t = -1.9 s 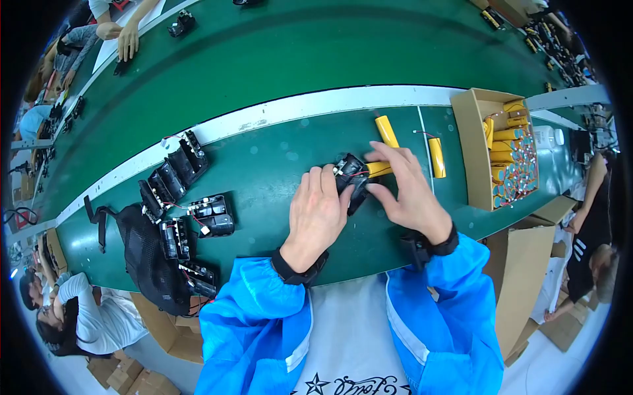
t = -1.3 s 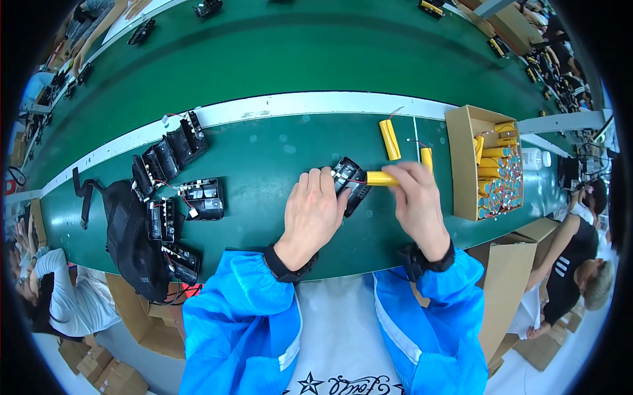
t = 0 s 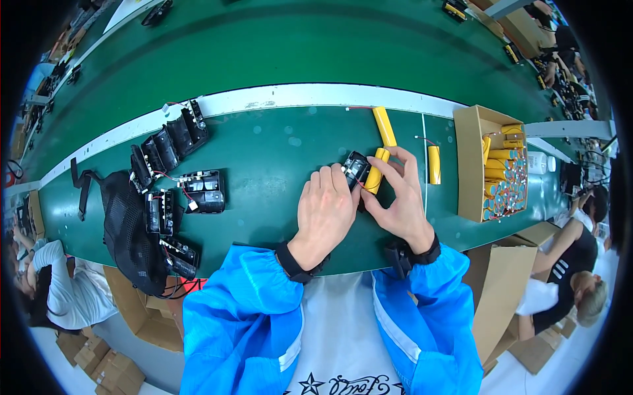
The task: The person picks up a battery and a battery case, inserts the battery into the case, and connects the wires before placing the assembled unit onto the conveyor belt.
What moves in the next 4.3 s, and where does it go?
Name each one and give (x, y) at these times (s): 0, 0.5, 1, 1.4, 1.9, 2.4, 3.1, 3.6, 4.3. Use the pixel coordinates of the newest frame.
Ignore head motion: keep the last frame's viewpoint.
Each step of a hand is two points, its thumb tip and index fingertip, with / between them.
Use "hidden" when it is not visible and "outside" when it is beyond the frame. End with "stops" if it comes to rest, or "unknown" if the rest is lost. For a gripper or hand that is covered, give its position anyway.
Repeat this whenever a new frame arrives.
black plastic battery case: (356, 172) (352, 167) (351, 177) (354, 177) (354, 179) (357, 183) (371, 189) (375, 151) (327, 15)
yellow battery with wire: (377, 170) (373, 170) (357, 175) (359, 178) (357, 179) (360, 185) (377, 180) (367, 141) (319, 13)
yellow battery with wire: (384, 127) (384, 127) (384, 127) (384, 127) (384, 127) (384, 127) (384, 127) (386, 123) (412, 134)
left hand: (355, 187)/(337, 170) (349, 186)/(336, 168) (339, 201)/(336, 167) (328, 203)/(338, 187) (326, 200)/(335, 182) (327, 204)/(341, 182) (341, 194)/(343, 183) (322, 152)/(318, 143) (275, 5)/(273, 1)
right hand: (369, 190)/(373, 159) (364, 193)/(365, 162) (345, 189)/(347, 170) (348, 196)/(348, 172) (336, 198)/(357, 171) (343, 205)/(361, 169) (343, 200)/(356, 166) (375, 124)/(385, 108) (391, 131)/(387, 119)

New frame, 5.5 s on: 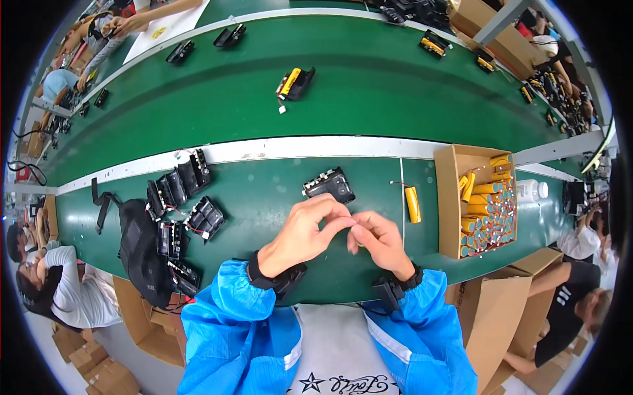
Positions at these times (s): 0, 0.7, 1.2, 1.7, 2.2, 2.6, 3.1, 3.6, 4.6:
yellow battery with wire: hidden (353, 232) (354, 232) (355, 233) (355, 230) (371, 218) (369, 204) (347, 201) (328, 195)
black plastic battery case: (329, 186) (336, 198) (342, 194) (344, 193) (343, 192) (346, 198) (344, 199) (339, 197) (326, 198)
left hand: (349, 223)/(346, 219) (325, 206)/(316, 170) (334, 206)/(326, 187) (336, 204)/(327, 190) (337, 205)/(326, 191) (339, 209)/(325, 189) (339, 212)/(324, 192) (322, 224)/(324, 198) (312, 207)/(322, 185)
right hand: (351, 229)/(340, 233) (344, 200)/(341, 203) (342, 195)/(343, 192) (343, 194)/(343, 191) (341, 194)/(342, 190) (364, 229)/(364, 214) (358, 219)/(362, 203) (334, 216)/(336, 197) (320, 214)/(337, 187)

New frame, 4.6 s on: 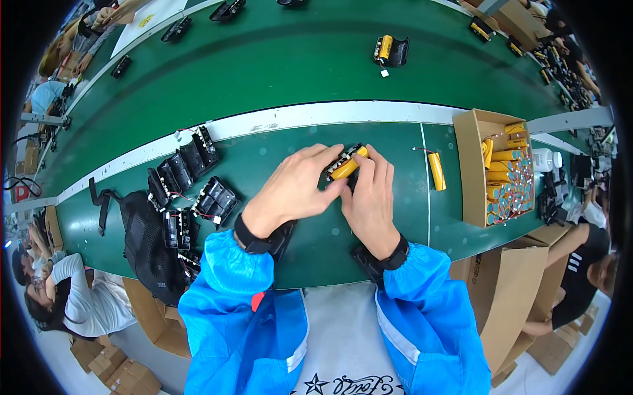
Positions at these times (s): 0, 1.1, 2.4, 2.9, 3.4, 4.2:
yellow battery with wire: (348, 164) (358, 88) (320, 47) stops
yellow battery with wire: (436, 171) hidden hidden (509, 198) hidden hidden
black plastic battery case: (346, 167) (362, 98) (327, 49) stops
left hand: (332, 178)/(342, 153) (361, 103)/(345, 89) unknown
right hand: (339, 185)/(358, 154) (433, 143)/(443, 132) (435, 143)/(430, 144) (479, 176)/(489, 161) unknown

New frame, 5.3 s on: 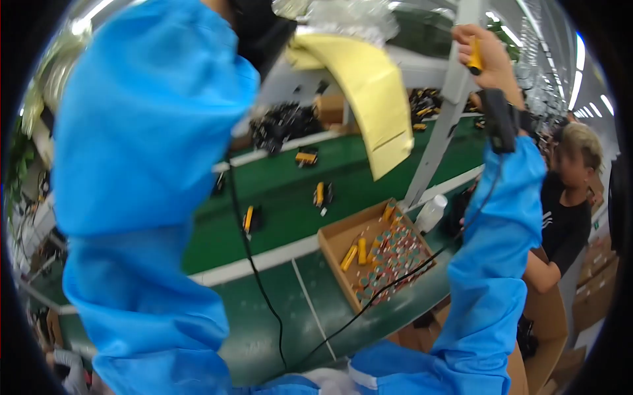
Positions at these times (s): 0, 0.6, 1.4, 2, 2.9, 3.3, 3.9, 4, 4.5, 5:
yellow battery with wire: (474, 55) (333, 338) (288, 294) (263, 327) (242, 312) (243, 315) (244, 320) (243, 321) (258, 320) (259, 301)
black plastic battery case: hidden (209, 186) (239, 236) (245, 299) (252, 310) (251, 304) stops
left hand: outside (225, 213)/(221, 204) (230, 242)/(225, 209) (257, 315)/(258, 305) (258, 324)/(245, 297) (260, 322)/(248, 300) (260, 323)/(249, 300) (260, 323)/(250, 301) (262, 318)/(248, 300) (264, 316)/(248, 302)
right hand: (455, 26)/(447, 25) (342, 314)/(338, 321) (304, 279)/(299, 281) (276, 313)/(273, 315) (260, 308)/(259, 306) (257, 311)/(259, 310) (258, 312)/(257, 309) (257, 311)/(256, 308) (281, 329)/(278, 322) (278, 316)/(274, 301)

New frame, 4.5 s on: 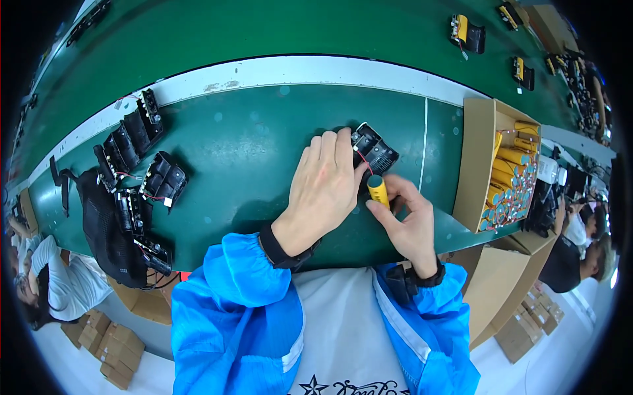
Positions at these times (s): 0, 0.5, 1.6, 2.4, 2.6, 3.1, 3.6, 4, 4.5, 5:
yellow battery with wire: (379, 194) (405, 168) (377, 157) (411, 159) (423, 166) (406, 40) (436, 8) stops
black plastic battery case: (373, 150) (374, 154) (364, 151) (391, 157) (410, 170) (409, 59) (445, 15) stops
black plastic battery case: outside outside outside outside outside outside outside outside (257, 105) (257, 105)
yellow battery with wire: hidden hidden hidden hidden hidden hidden (503, 242) (515, 238) (514, 242) (448, 229)
yellow battery with wire: hidden hidden hidden hidden hidden hidden (504, 178) (493, 182) (471, 190) (385, 177)
left hand: (358, 170)/(348, 133) (363, 168)/(347, 136) (316, 181)/(334, 158) (343, 163)/(332, 140) (345, 162)/(336, 131) (364, 62)/(339, 46) outside outside (380, 167)/(385, 119) (408, 182)/(409, 173)
right hand: (380, 201)/(381, 188) (388, 180)/(398, 159) (342, 176)/(365, 139) (342, 176)/(364, 134) (400, 173)/(412, 143) (471, 139)/(470, 129) (511, 243)/(511, 220) (529, 226)/(511, 223) (530, 226)/(501, 230) (456, 199)/(436, 205)

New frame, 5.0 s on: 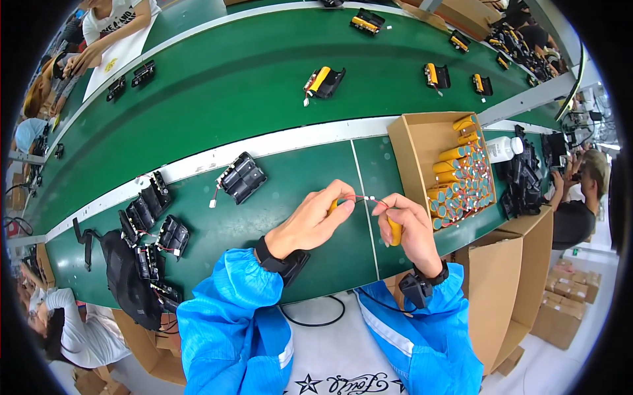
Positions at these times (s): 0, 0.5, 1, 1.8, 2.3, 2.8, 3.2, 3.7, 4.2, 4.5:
black plastic battery case: (241, 178) (241, 178) (241, 178) (241, 178) (242, 176) (275, 196) (276, 198) (285, 188) stops
yellow battery with wire: (395, 229) (378, 222) hidden hidden (354, 249) (323, 248) (298, 246) (275, 231) hidden hidden
yellow battery with wire: (333, 206) (326, 211) (318, 216) (323, 203) (299, 176) stops
left hand: (349, 204)/(351, 198) (339, 206)/(341, 213) (338, 216)/(334, 214) (332, 202)/(327, 199) (251, 189)/(227, 157) (283, 219)/(253, 176) (266, 205)/(246, 175) (269, 201)/(257, 175) stops
right hand: (390, 203)/(378, 214) (358, 205)/(355, 207) (360, 208)/(353, 210) (355, 220)/(358, 216) (350, 217)/(340, 226) (316, 232)/(313, 235) (285, 220)/(283, 224) (267, 193)/(268, 188) (269, 186)/(269, 182) (269, 185)/(270, 182)

